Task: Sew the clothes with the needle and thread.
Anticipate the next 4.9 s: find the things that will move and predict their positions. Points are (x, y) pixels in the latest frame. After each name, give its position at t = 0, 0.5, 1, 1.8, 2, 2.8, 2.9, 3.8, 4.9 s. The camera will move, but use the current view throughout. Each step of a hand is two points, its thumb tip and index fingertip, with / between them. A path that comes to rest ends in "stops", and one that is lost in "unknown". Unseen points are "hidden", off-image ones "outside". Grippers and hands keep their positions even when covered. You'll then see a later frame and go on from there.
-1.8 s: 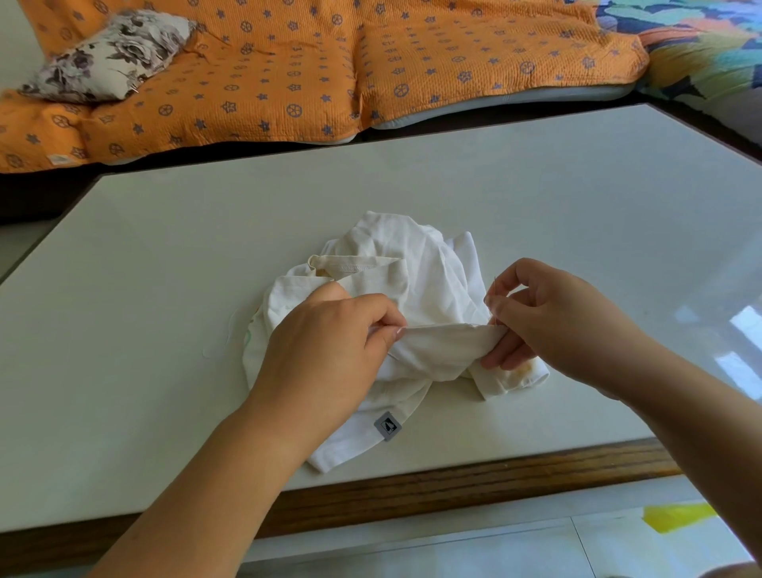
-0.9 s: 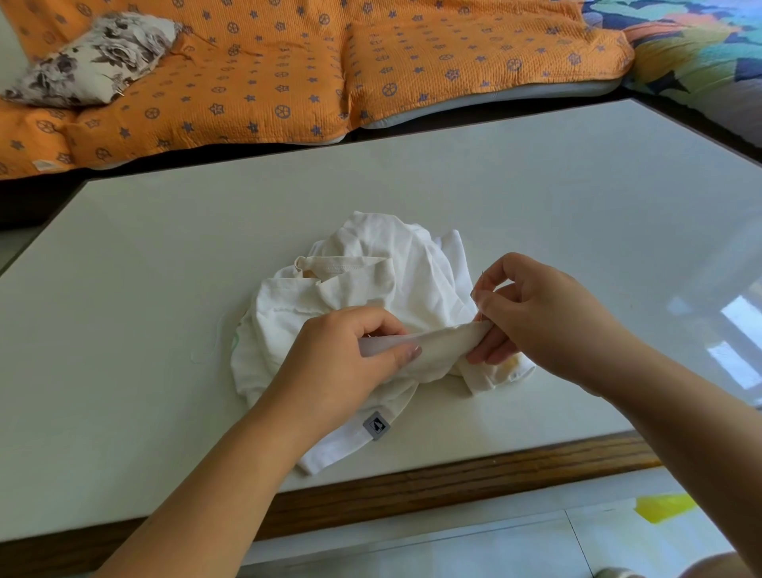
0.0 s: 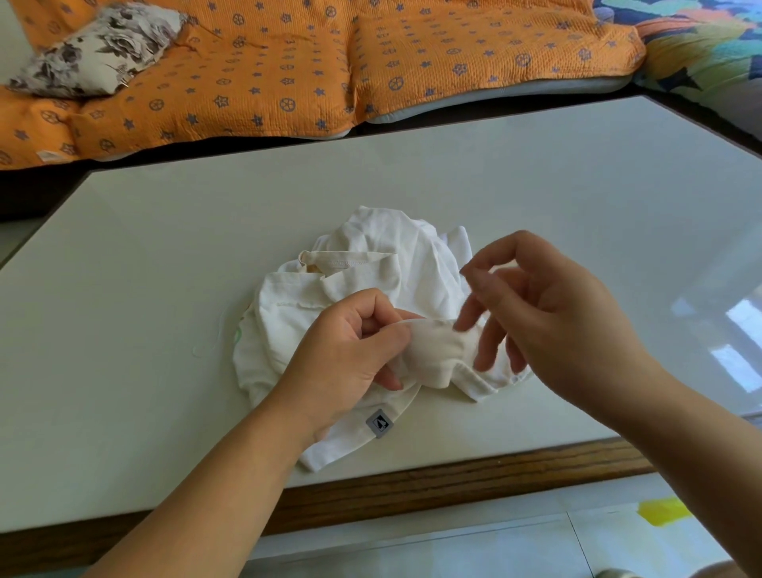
sewing needle with thread: (462, 272) (430, 333) (427, 334) (424, 335) (427, 335) (423, 329) (423, 329) (425, 329) (440, 315)
left hand: (406, 331)/(400, 343) (401, 331)/(397, 342) (406, 328)/(398, 341) (408, 331)/(406, 341) (415, 334)/(411, 345) (400, 319)/(411, 323) (400, 319)/(411, 322) (416, 332)/(426, 331) (427, 342)/(449, 335)
right hand: (466, 282)/(467, 295) (444, 333)/(440, 349) (443, 335)/(436, 348) (446, 337)/(429, 344) (445, 337)/(430, 347) (443, 334)/(429, 343) (440, 334)/(431, 344) (438, 333)/(432, 349) (435, 315)/(431, 328)

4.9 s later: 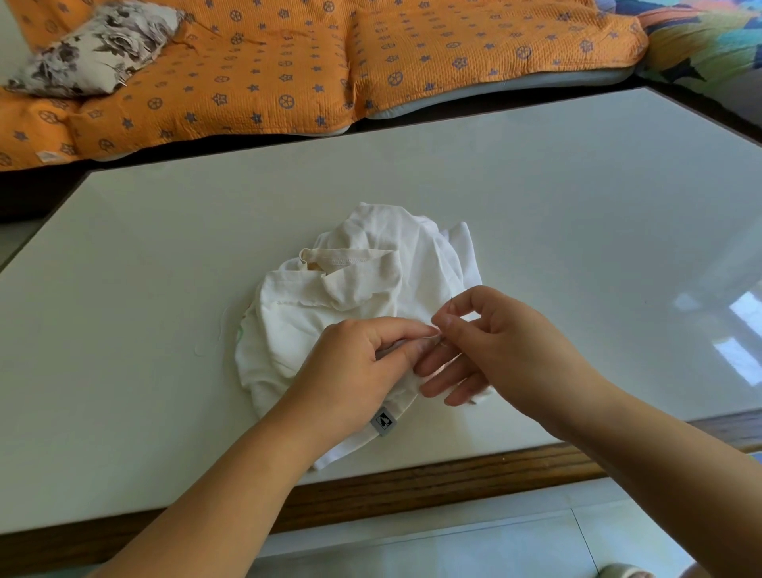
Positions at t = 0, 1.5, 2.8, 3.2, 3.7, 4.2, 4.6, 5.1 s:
sewing needle with thread: (443, 312) (468, 297) (430, 338) (427, 339) (425, 339) (421, 328) (447, 282) (563, 209)
left hand: (430, 339)/(452, 333) (412, 333)/(428, 334) (412, 333)/(425, 332) (412, 334)/(425, 333) (415, 337)/(425, 336) (412, 332)/(422, 329) (408, 328)/(416, 331) (393, 321)/(405, 331)
right hand: (437, 312)/(434, 326) (466, 301)/(467, 315) (441, 338)/(431, 351) (438, 338)/(428, 352) (433, 339)/(420, 350) (418, 332)/(423, 341) (454, 275)/(452, 288) (562, 219)/(557, 215)

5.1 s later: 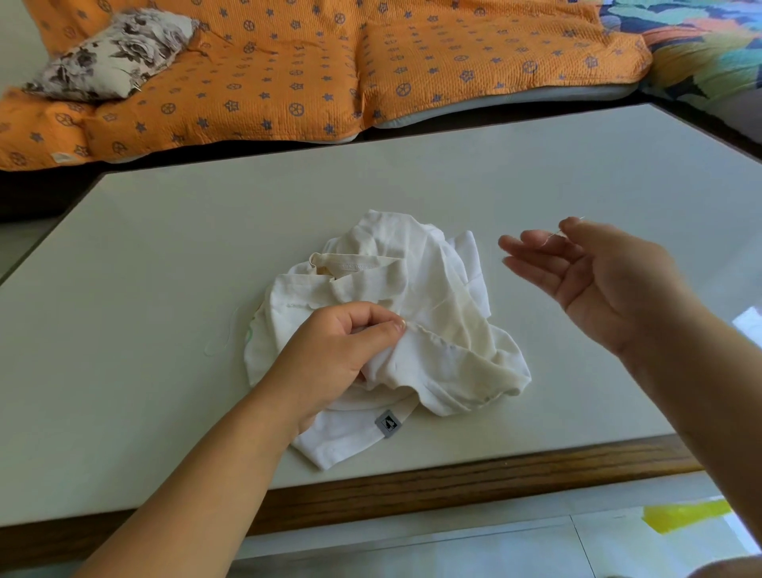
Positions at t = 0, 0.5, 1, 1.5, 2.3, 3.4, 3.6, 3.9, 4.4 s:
sewing needle with thread: (568, 220) (575, 212) (499, 286) (443, 313) (411, 337) (421, 326) (426, 319) (448, 287) (564, 191)
left hand: (401, 325)/(413, 335) (398, 324)/(407, 332) (402, 326)/(405, 331) (404, 333)/(409, 330) (399, 334)/(406, 326) (418, 346)/(433, 332) (419, 345)/(433, 333) (422, 347)/(432, 341) (422, 352)/(431, 345)
right hand: (567, 230)/(562, 226) (584, 209)/(576, 211) (502, 287)/(489, 299) (449, 314)/(448, 320) (435, 348)/(417, 349) (421, 334)/(424, 336) (422, 332)/(412, 336) (458, 275)/(448, 285) (561, 200)/(550, 200)

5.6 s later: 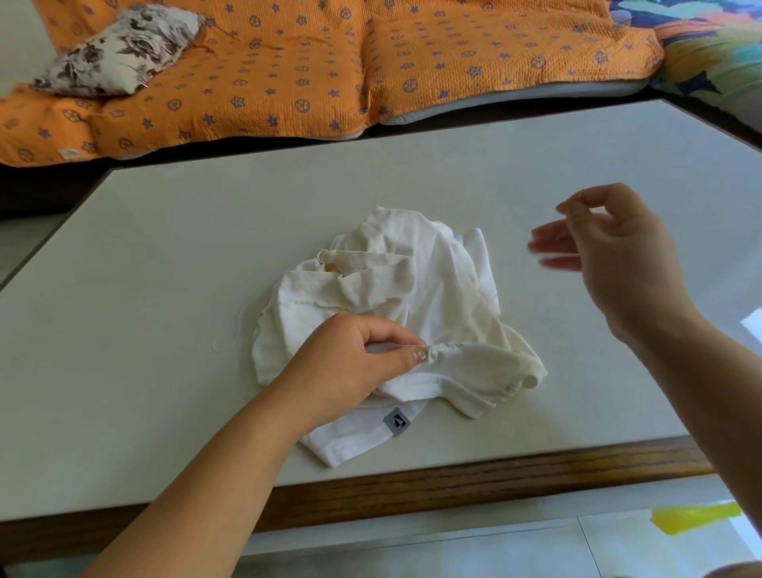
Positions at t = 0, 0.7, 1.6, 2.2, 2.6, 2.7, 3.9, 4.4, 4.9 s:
sewing needle with thread: (562, 206) (487, 301) (456, 302) (491, 289) (438, 301) (438, 301) (426, 339) (422, 350) (423, 347)
left hand: (425, 351)/(432, 348) (409, 332)/(414, 334) (420, 344)/(423, 339) (409, 334)/(411, 330) (411, 338)/(415, 333) (407, 336)/(412, 333) (403, 334)/(410, 332) (411, 341)/(416, 339) (415, 339)/(419, 337)
right hand: (566, 211)/(551, 216) (499, 302)/(484, 315) (457, 293)/(457, 314) (495, 282)/(487, 297) (443, 303)/(441, 320) (443, 307)/(440, 322) (444, 342)/(423, 349) (432, 352)/(416, 360) (440, 352)/(420, 360)

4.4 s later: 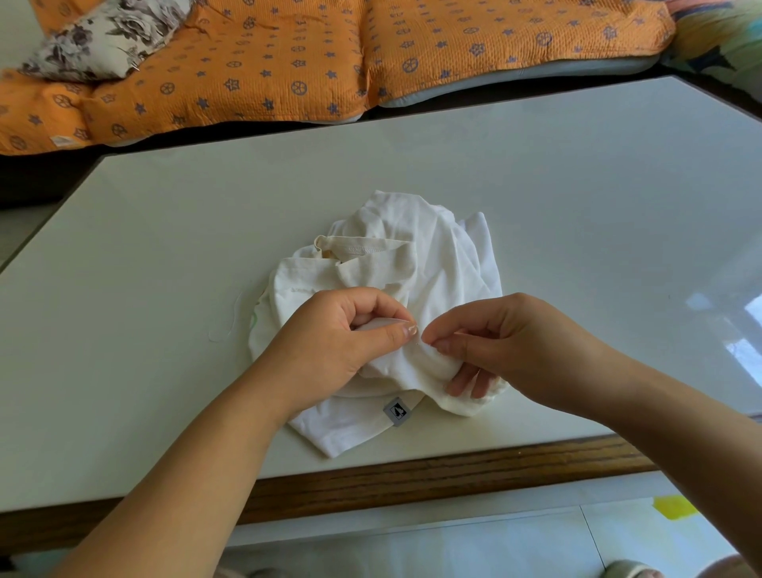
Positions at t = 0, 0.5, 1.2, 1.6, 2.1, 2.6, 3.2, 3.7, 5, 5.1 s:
sewing needle with thread: (423, 338) (424, 335) (414, 327) (427, 312) (574, 195) (585, 192) (478, 281) (411, 320) (418, 318) (420, 318)
left hand: (412, 329)/(417, 327) (415, 328)/(420, 325) (413, 331)/(415, 334) (414, 327)/(416, 327) (393, 309)/(396, 317) (391, 308)/(390, 316) (397, 318)/(394, 325) (400, 312)/(401, 317) (414, 326)/(420, 308) (416, 327)/(424, 310)
right hand: (434, 341)/(416, 349) (442, 341)/(421, 349) (422, 334)/(405, 322) (433, 303)/(431, 313) (563, 200)/(565, 197) (587, 195)/(575, 203) (478, 279)/(472, 292) (433, 327)/(420, 336) (425, 321)/(425, 336) (423, 321)/(426, 332)

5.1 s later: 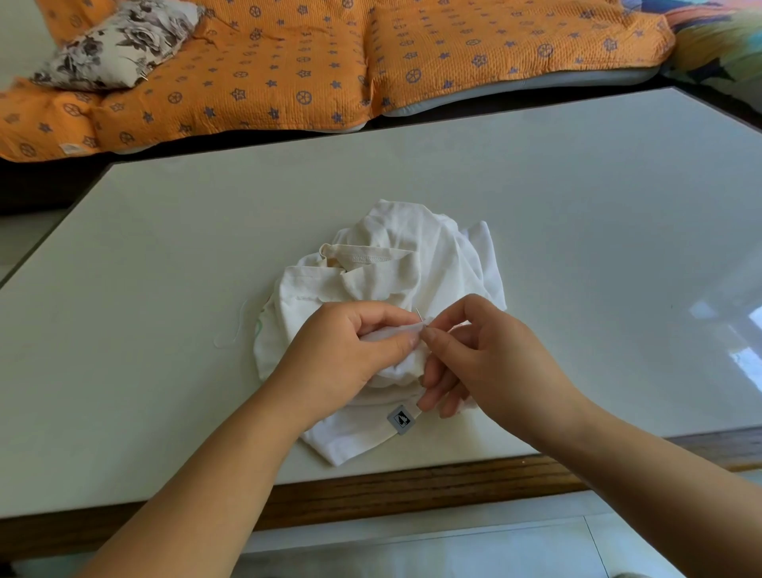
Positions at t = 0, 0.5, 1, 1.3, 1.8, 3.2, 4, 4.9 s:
sewing needle with thread: (424, 327) (440, 314) (563, 197) (593, 177) (587, 183) (469, 306) (434, 312) (428, 340)
left hand: (420, 335)/(428, 319) (426, 343)/(435, 332) (425, 346)/(435, 335) (423, 346)/(435, 337) (422, 348)/(429, 341) (410, 337)/(415, 335) (410, 346)/(421, 339) (401, 337)/(410, 330)
right hand: (426, 330)/(430, 341) (447, 303)/(447, 315) (548, 209)/(542, 207) (581, 185)/(577, 189) (588, 185)/(583, 190) (471, 310)/(472, 315) (439, 310)/(441, 318) (451, 347)/(429, 355)

